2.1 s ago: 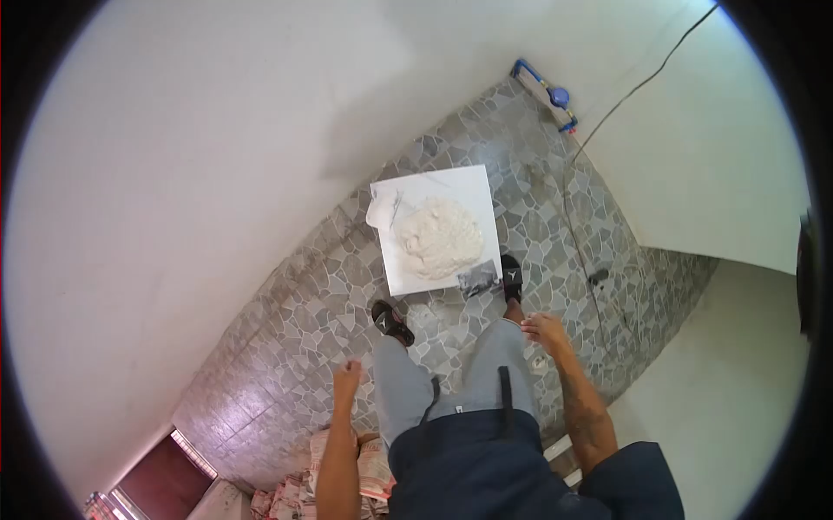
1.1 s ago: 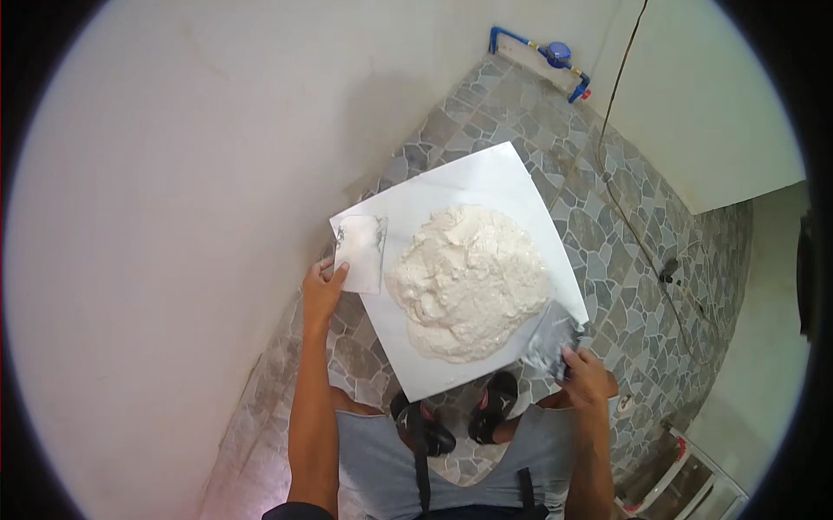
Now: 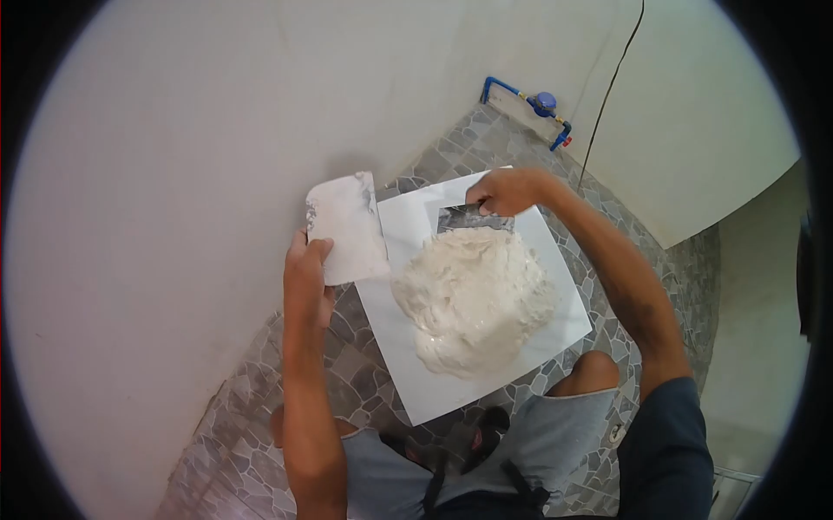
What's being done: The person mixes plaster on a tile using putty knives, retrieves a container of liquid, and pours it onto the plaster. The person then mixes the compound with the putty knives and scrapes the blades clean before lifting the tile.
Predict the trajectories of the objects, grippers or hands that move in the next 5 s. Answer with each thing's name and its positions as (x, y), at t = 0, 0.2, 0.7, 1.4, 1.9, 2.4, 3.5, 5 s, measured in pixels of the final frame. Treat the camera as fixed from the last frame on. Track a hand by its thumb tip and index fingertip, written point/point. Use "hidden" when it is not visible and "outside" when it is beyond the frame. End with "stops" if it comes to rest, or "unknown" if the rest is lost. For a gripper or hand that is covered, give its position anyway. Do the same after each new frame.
white plaster-coated putty knife: (346, 229) (355, 224) (349, 228) (352, 241) (494, 246) (485, 234) (503, 235) (494, 223)
dark metal putty knife: (474, 218) (459, 266) (481, 194) (450, 266) (522, 248) (601, 319) (563, 290) (585, 350)
left hand: (326, 233)/(331, 222) (333, 222)/(340, 214) (328, 221)/(332, 211) (338, 233)/(331, 223) (490, 277)/(476, 249) (468, 250)/(465, 228) (490, 246)/(487, 233) (480, 224)/(479, 206)
right hand: (488, 215)/(474, 209) (498, 275)/(487, 270) (491, 181)/(484, 175) (498, 261)/(477, 259) (527, 248)/(532, 259) (610, 327)/(606, 322) (579, 305)/(581, 308) (591, 362)/(586, 359)

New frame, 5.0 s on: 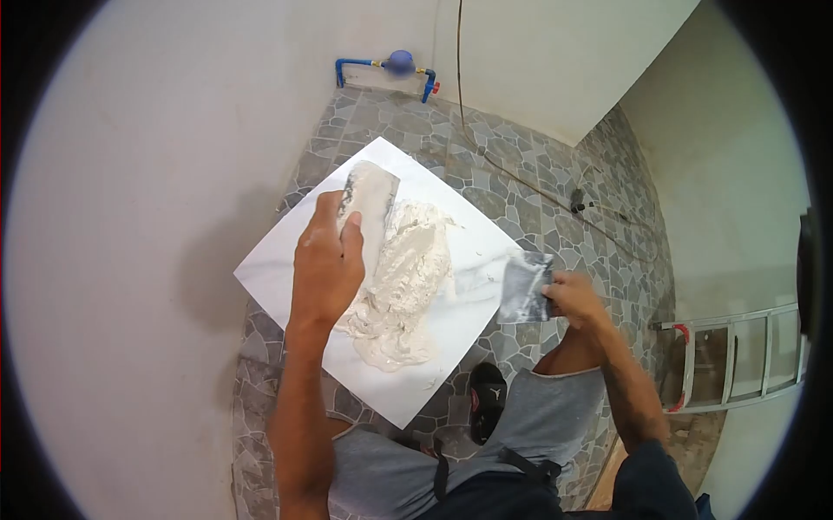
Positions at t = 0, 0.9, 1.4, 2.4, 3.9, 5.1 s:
white plaster-coated putty knife: (368, 208) (421, 231) (388, 223) (381, 225) (299, 223) (307, 220)
dark metal putty knife: (527, 287) (477, 276) (419, 378) (487, 245) (426, 277) (378, 269)
left hand: (352, 217)/(346, 199) (407, 241)/(400, 221) (366, 238)/(363, 216) (361, 232)/(357, 209) (280, 209)/(280, 200) (286, 207)/(288, 199)
right hand: (544, 288)/(538, 287) (501, 283)/(494, 279) (431, 387)/(430, 381) (502, 260)/(497, 247) (446, 283)/(447, 276) (411, 277)/(412, 275)

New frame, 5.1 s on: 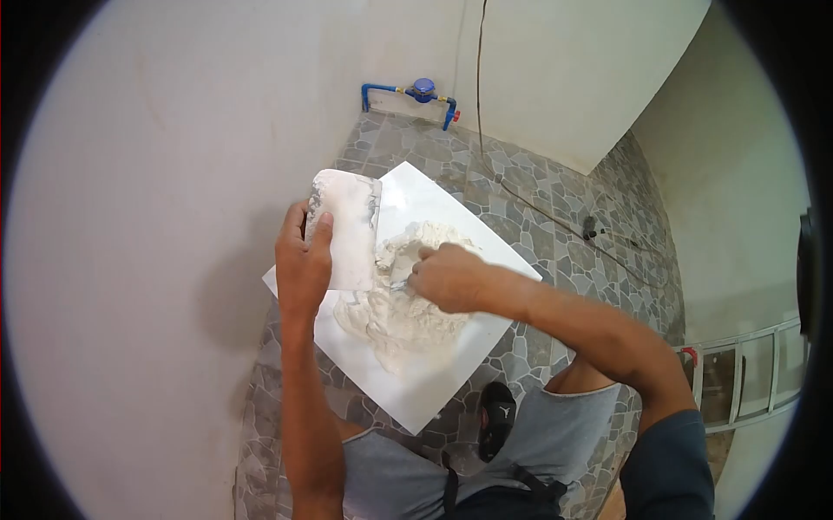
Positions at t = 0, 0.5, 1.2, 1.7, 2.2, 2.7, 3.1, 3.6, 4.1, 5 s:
white plaster-coated putty knife: (344, 229) (333, 228) (439, 220) (415, 262) (437, 285) (408, 244) (436, 267) (398, 251) (382, 237) (487, 360)
dark metal putty knife: (402, 281) (423, 270) (468, 273) (538, 252) (481, 265) (480, 263) (506, 267) (516, 295) (507, 296) (507, 296)
left hand: (326, 215)/(327, 208) (314, 215)/(314, 206) (436, 253)/(432, 233) (398, 260)/(408, 253) (395, 281)/(417, 270) (387, 250)/(384, 237) (421, 274)/(424, 257) (390, 247)/(386, 232) (386, 229)/(365, 209) (480, 388)/(503, 365)
right hand: (432, 289)/(433, 287) (451, 269)/(447, 269) (481, 263)/(472, 267) (576, 262)/(569, 251) (505, 288)/(484, 272) (510, 282)/(491, 267) (534, 286)/(525, 271) (531, 295)/(527, 303) (656, 358)/(656, 348) (583, 349)/(581, 340)

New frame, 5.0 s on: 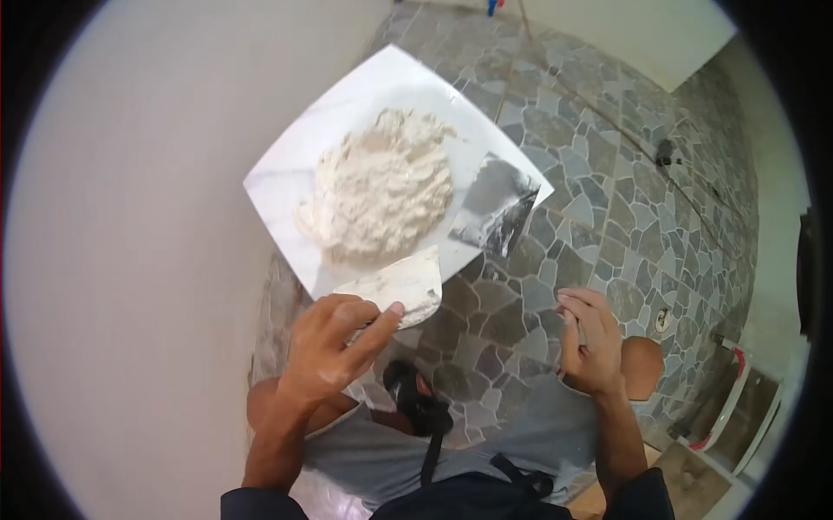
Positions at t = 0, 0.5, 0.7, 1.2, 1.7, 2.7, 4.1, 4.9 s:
white plaster-coated putty knife: (394, 291) (387, 309) (379, 317) (379, 317) (379, 317) hidden hidden hidden
left hand: (373, 325)/(393, 307) (383, 339)/(387, 318) (382, 366)/(368, 338) outside outside unknown
right hand: (571, 314)/(568, 300) (558, 390)/(551, 385) (558, 431)/(553, 425) (745, 429)/(733, 430) unknown

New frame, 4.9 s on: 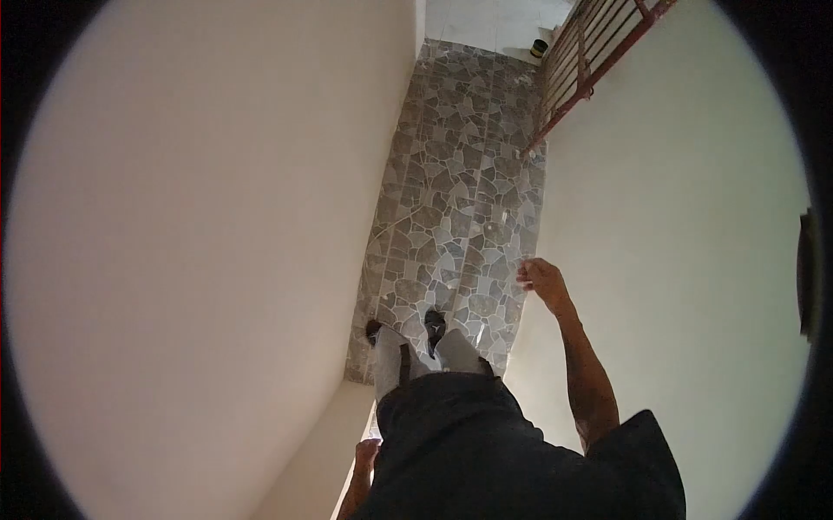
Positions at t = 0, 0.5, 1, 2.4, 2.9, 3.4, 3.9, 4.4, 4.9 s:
small black can with yellow label: (539, 48) (539, 48) (539, 48) (539, 48) (539, 48) (539, 48) (533, 34) (533, 27) (449, 72)
left hand: (378, 439)/(379, 443) (360, 373)/(362, 377) (356, 234)/(357, 240) (426, 49)/(423, 53) unknown
right hand: (527, 262)/(522, 266) (491, 226)/(491, 230) (529, 149)/(527, 155) (522, 16)/(524, 20) unknown

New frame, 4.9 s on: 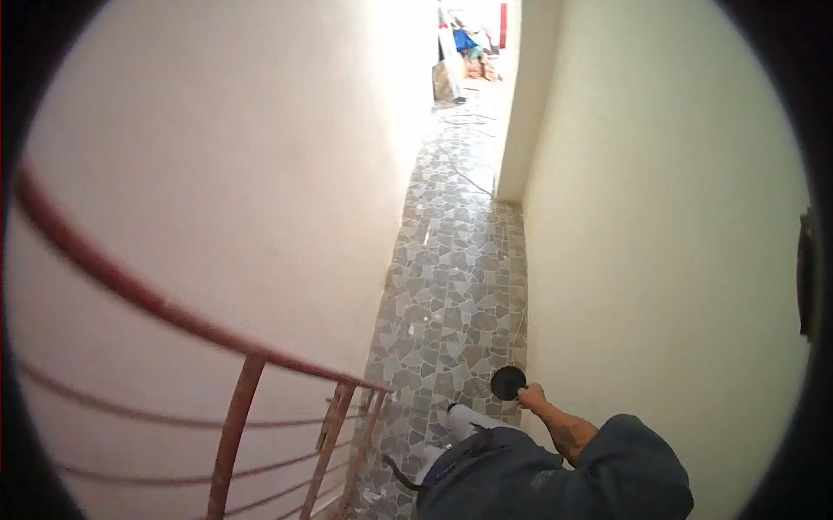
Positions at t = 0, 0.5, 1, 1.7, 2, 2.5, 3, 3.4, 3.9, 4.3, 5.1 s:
small black can with yellow label: (508, 382) (532, 315) (511, 234) (494, 124) (486, 122) (494, 110) (486, 105) (463, 106) (486, 99) (480, 84) (490, 89)
left hand: (378, 465)/(381, 465) (393, 360)/(397, 364) (383, 202)/(386, 207) (422, 95)/(424, 98) (433, 75)/(434, 78) (431, 73)/(432, 76) (446, 66)/(447, 69) (471, 60)/(472, 62) (451, 70)/(451, 73) (471, 65)/(471, 67) (473, 57)/(473, 60)
right hand: (520, 391)/(518, 396) (538, 327)/(534, 330) (515, 240)/(514, 243) (496, 126)/(497, 130) (487, 121)/(487, 125) (494, 109)/(495, 112) (483, 101)/(483, 105) (460, 102)/(459, 104) (482, 95)/(481, 97) (473, 79)/(473, 81) (486, 86)/(485, 87)

